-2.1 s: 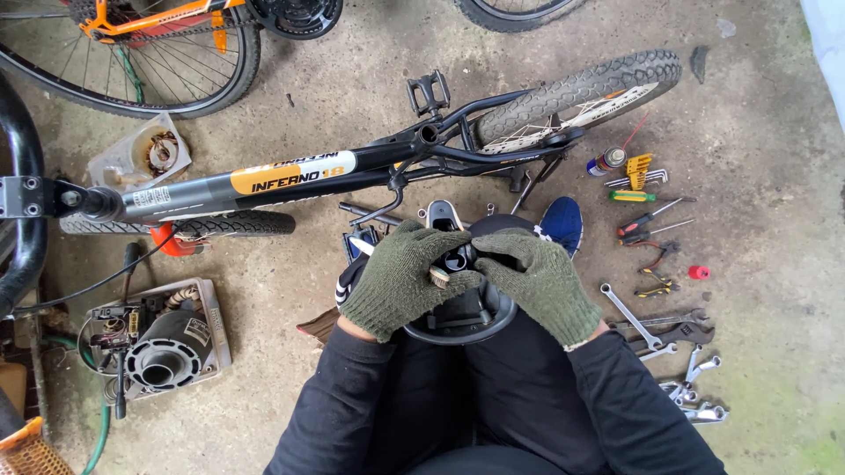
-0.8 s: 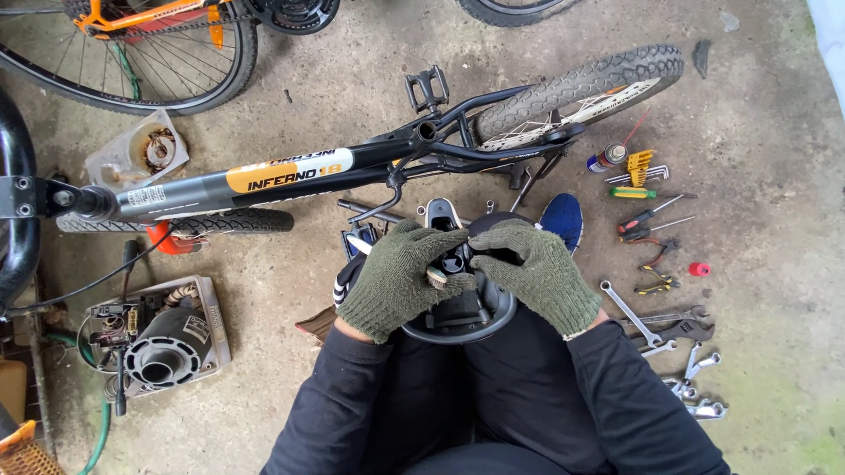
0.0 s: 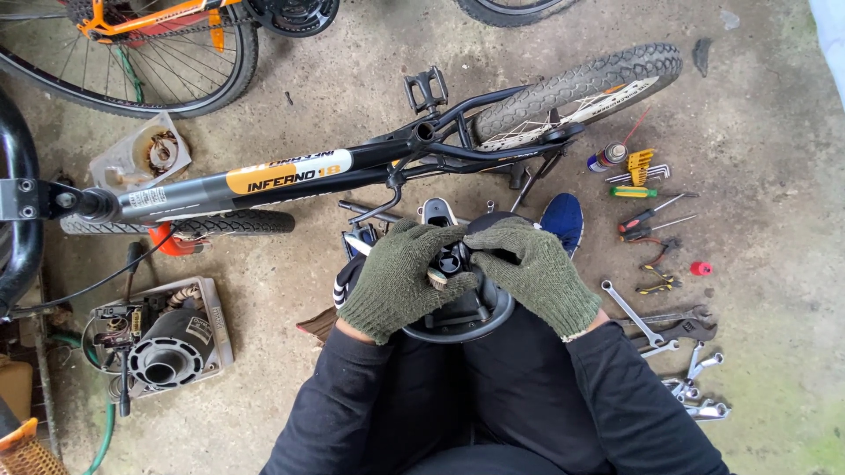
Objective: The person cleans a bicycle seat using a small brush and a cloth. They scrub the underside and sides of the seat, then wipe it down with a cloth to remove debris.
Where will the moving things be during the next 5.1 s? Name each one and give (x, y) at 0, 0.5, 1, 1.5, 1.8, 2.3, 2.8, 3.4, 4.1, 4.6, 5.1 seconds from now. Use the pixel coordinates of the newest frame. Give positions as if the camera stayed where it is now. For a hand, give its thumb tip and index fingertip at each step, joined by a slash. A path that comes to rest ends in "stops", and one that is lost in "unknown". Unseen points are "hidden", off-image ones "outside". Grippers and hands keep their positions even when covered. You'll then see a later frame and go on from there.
black bicycle saddle: (456, 285) (452, 271) (462, 252) (488, 173) (482, 153) (484, 157) (479, 155) (483, 160) (479, 151) stops
old white and green toothbrush: (425, 272) (404, 253) (390, 249) (428, 259) (443, 262) (446, 266) (452, 262) (453, 271) (445, 261) stops
left hand: (473, 288)/(464, 233) (446, 255)/(436, 206) (424, 240)/(425, 216) (460, 225)/(451, 198) (483, 202)/(470, 196) (483, 205)/(469, 218) (481, 204)/(474, 211) (491, 211)/(482, 219) (463, 191)/(460, 200) (463, 186)/(460, 191) (460, 186)/(455, 190)
right hand: (471, 258)/(470, 237) (472, 243)/(469, 225) (500, 233)/(488, 218) (519, 146)/(512, 127) (512, 130)/(506, 115) (503, 137)/(502, 117) (503, 137)/(498, 122) (509, 134)/(501, 110) (500, 139)/(508, 107) (524, 165)/(527, 142) (523, 159)/(524, 133)

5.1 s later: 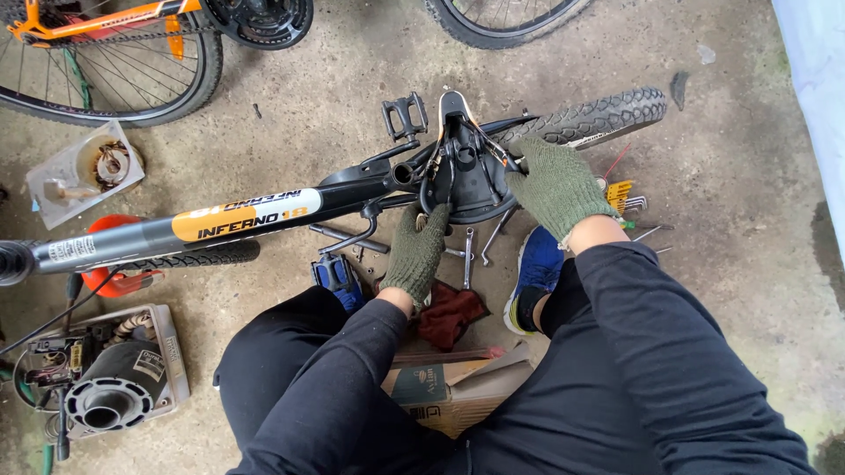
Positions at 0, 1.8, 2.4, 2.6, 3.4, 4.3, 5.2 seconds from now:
old white and green toothbrush: (425, 284) (292, 296) hidden hidden (385, 251) (329, 185) (404, 176)
small dark metal bolt: hidden hidden hidden (359, 271) (433, 215) hidden hidden
left hand: (445, 204)/(438, 206) (298, 185)/(319, 179) (273, 171)/(298, 165) (270, 155)/(294, 151) (431, 220)/(434, 181) (354, 173)/(361, 150) (371, 166)/(362, 139)
right hand: (510, 178)/(511, 151) (395, 285)/(388, 298) (351, 278)/(356, 272) (339, 278)/(347, 269) (435, 240)/(439, 206) (367, 265)/(367, 206) (424, 232)/(415, 190)

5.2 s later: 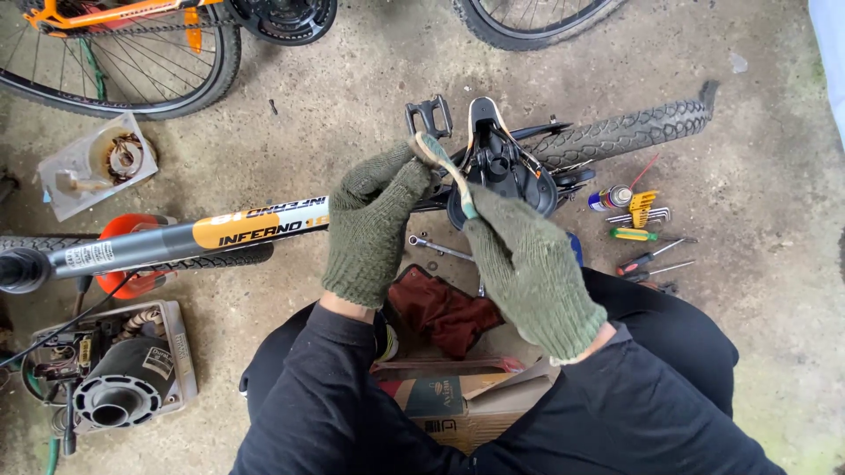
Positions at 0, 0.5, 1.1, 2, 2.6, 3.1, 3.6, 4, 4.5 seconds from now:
old white and green toothbrush: (456, 178) (451, 176) (442, 184) (418, 219) (427, 201) (420, 186) (424, 180) (430, 173) (424, 192)
left hand: (425, 168)/(414, 141) (415, 156)/(416, 148) (403, 163)/(408, 144) (339, 210)/(349, 183) (381, 186)/(385, 158) (383, 181)/(390, 155) (389, 167)/(393, 143) (401, 162)/(397, 149) (385, 157)/(384, 140)
right hand: (473, 233)/(466, 192) (464, 229)/(461, 190) (458, 232)/(451, 198) (445, 250)/(433, 222) (444, 249)/(427, 223) (434, 231)/(424, 216) (435, 228)/(429, 208) (435, 223)/(434, 211) (420, 232)/(422, 218)

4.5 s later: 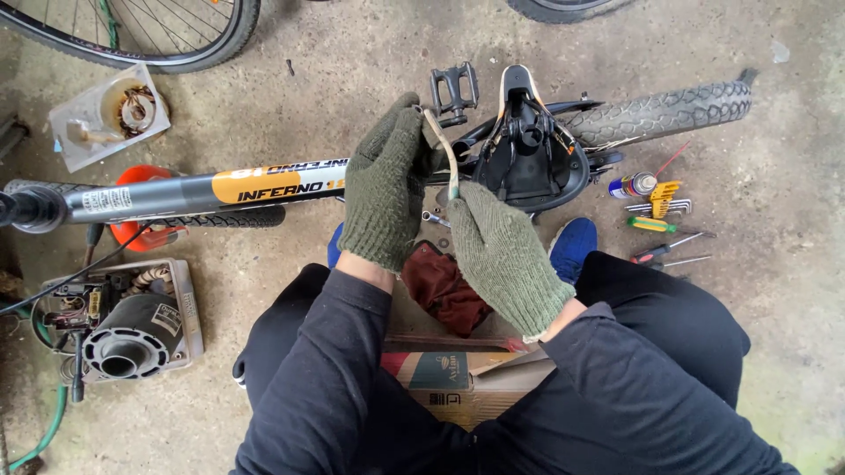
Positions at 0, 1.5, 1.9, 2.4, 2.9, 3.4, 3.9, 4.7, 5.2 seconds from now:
old white and green toothbrush: (450, 161) (427, 138) (452, 134) (486, 135) (476, 134) (483, 126) (477, 127) (468, 115) (471, 117)
left hand: (414, 120)/(413, 104) (391, 128)/(395, 126) (421, 102)/(420, 97) (458, 108)/(461, 112) (453, 98)/(449, 110) (460, 102)/(454, 117) (449, 96)/(442, 107) (462, 98)/(443, 112) (449, 91)/(439, 103)
right hand: (444, 202)/(446, 188) (436, 184)/(427, 152) (458, 183)/(453, 161) (478, 193)/(476, 171) (470, 194)/(470, 167) (472, 190)/(466, 165) (470, 209)/(464, 174) (469, 190)/(460, 158) (469, 203)/(461, 169)

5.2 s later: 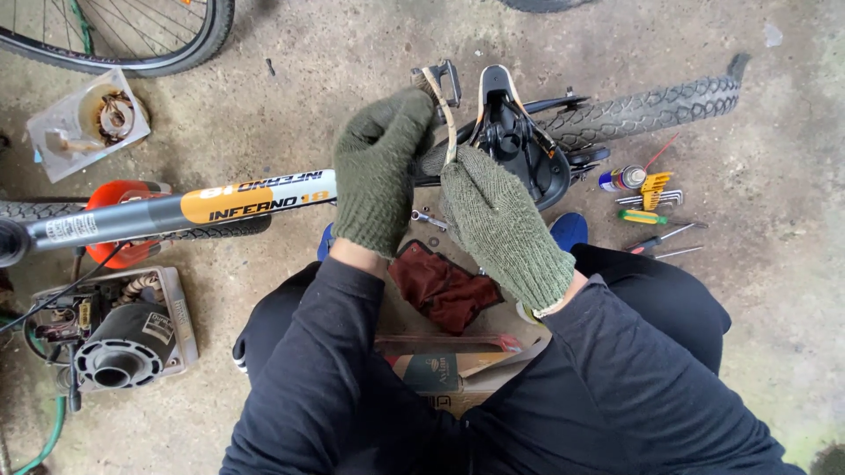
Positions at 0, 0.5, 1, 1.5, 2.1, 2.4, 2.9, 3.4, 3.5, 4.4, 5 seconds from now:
old white and green toothbrush: (449, 123) (444, 133) (450, 126) (448, 130) (430, 133) (433, 133) (446, 124) (443, 138) (454, 128) (450, 134) (449, 138)
left hand: (423, 99)/(416, 110) (408, 98)/(408, 111) (424, 104)/(426, 112) (412, 107)/(423, 98) (391, 106)/(399, 96) (397, 105)/(405, 101) (422, 98)/(419, 109) (414, 97)/(411, 110) (438, 106)/(432, 121) (428, 116)/(425, 104) (423, 113)/(431, 108)
right hand: (451, 209)/(440, 176) (447, 205)/(437, 176) (444, 204)/(436, 173) (449, 204)/(442, 174) (435, 200)/(427, 176) (435, 193)/(427, 180) (443, 184)/(435, 166) (442, 200)/(433, 182) (447, 197)/(439, 177) (449, 199)/(450, 167) (456, 191)/(454, 163)

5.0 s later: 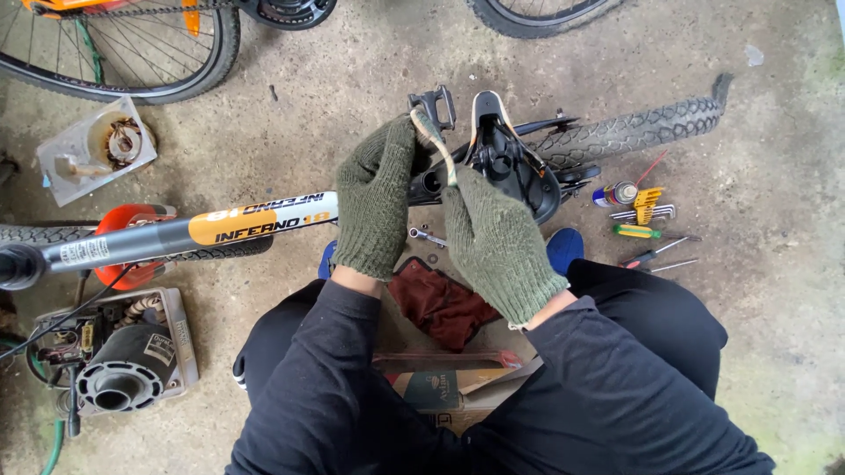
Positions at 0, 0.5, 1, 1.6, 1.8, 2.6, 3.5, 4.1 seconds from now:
old white and green toothbrush: (444, 153) (462, 146) (474, 212) (498, 170) (489, 174) (519, 154) (493, 173) (440, 269)
small dark metal bolt: hidden hidden hidden (473, 154) (463, 144) (492, 131) (469, 131) hidden
left hand: (418, 130)/(426, 125) (434, 124)/(442, 127) (416, 114)/(424, 111) (474, 154)/(476, 152) (463, 147)/(470, 149) (488, 139)/(489, 128) (466, 129)/(465, 110) (406, 108)/(428, 105)
right hand: (451, 203)/(449, 176) (464, 200)/(462, 176) (472, 238)/(469, 219) (491, 217)/(502, 167) (488, 222)/(497, 175) (502, 197)/(519, 155) (484, 209)/(497, 171) (456, 287)/(453, 276)

